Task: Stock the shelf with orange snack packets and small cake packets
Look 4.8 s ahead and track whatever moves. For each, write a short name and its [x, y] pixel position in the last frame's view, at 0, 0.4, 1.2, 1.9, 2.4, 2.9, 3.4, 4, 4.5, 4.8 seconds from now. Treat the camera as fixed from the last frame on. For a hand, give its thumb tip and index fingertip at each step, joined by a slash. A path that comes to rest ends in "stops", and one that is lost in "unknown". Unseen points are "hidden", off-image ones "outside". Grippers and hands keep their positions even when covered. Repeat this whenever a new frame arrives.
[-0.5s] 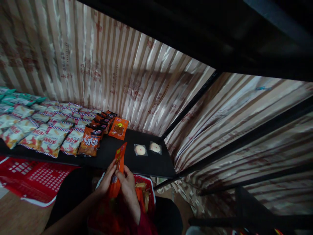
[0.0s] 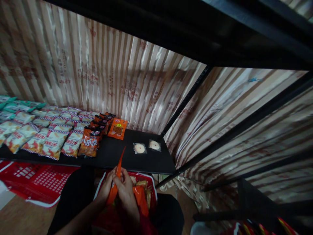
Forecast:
orange snack packet: [117, 176] [117, 178] [118, 181] [112, 175] [115, 170] [116, 161] [118, 150] [119, 141] [118, 138] [118, 136]
left hand: [114, 171]/[117, 170] [114, 173]/[116, 171] [113, 177]/[118, 175] [110, 174]/[112, 172] [113, 169]/[113, 167] [114, 159]/[113, 156] [114, 149]/[116, 147] [114, 139]/[114, 138] [113, 136]/[112, 135] [114, 135]/[113, 133]
right hand: [114, 175]/[115, 170] [115, 176]/[115, 170] [117, 182]/[116, 174] [123, 179]/[124, 176] [121, 175]/[120, 175] [123, 165]/[122, 165] [124, 154]/[123, 155] [124, 144]/[124, 145] [123, 141]/[123, 142] [122, 139]/[122, 141]

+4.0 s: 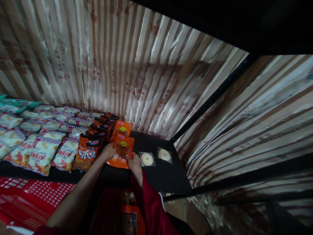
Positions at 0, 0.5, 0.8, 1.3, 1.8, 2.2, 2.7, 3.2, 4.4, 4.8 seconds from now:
orange snack packet: [121, 151] [120, 146] [120, 144] [121, 140] [121, 137] stops
left hand: [115, 148]/[116, 147] [115, 144]/[114, 142] [116, 144]/[114, 140] [116, 141]/[114, 137] [116, 140]/[116, 136] [117, 142]/[117, 138] [118, 143]/[118, 139] stops
right hand: [128, 156]/[127, 156] [126, 150]/[126, 151] [125, 148]/[125, 149] [127, 145]/[126, 145] [127, 141]/[125, 142] [126, 141]/[125, 142] [126, 141]/[128, 141] [130, 136]/[132, 135] [128, 134]/[129, 135] [130, 134]/[129, 132]

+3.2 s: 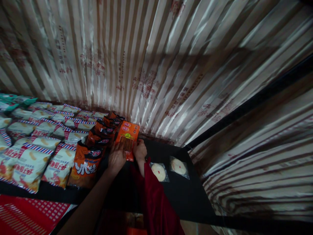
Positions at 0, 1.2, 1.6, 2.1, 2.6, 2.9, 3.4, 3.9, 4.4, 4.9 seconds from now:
left hand: [123, 152]/[124, 145] [123, 150]/[125, 145] [124, 150]/[125, 146] [125, 153]/[126, 147] [125, 153]/[126, 147] [126, 154]/[126, 147] [125, 153]/[126, 146] [126, 153]/[126, 148] [126, 152]/[126, 147] [130, 157]/[128, 145]
right hand: [137, 142]/[139, 141] [135, 139]/[136, 139] [137, 139]/[136, 137] [136, 140]/[138, 136] [136, 141]/[136, 136] [135, 142]/[135, 137] [136, 140]/[136, 134] [136, 140]/[136, 135] stops

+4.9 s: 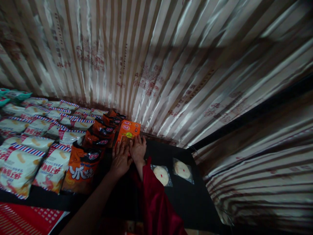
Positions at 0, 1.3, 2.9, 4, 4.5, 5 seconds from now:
orange snack packet: [128, 138] [128, 138] [126, 146] stops
left hand: [130, 158]/[129, 146] [129, 159]/[128, 146] [134, 215]/[146, 202] unknown
right hand: [132, 141]/[136, 137] [132, 142]/[134, 137] [147, 203]/[138, 188] unknown

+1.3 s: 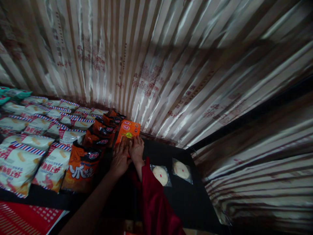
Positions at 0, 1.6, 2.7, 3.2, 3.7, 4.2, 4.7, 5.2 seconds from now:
orange snack packet: [128, 138] [126, 146] stops
left hand: [129, 159]/[128, 146] [133, 214]/[145, 201] unknown
right hand: [132, 142]/[134, 137] [146, 202]/[138, 187] unknown

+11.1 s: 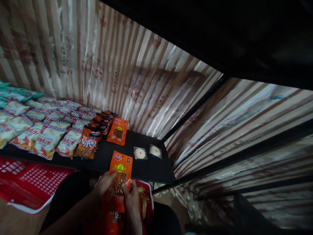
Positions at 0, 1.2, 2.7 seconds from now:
orange snack packet: [119, 178] [120, 154] [118, 139]
left hand: [120, 170]/[120, 175] [121, 146]/[120, 146] [114, 135]/[114, 132]
right hand: [124, 183]/[125, 182] [126, 155]/[127, 154] [123, 140]/[127, 135]

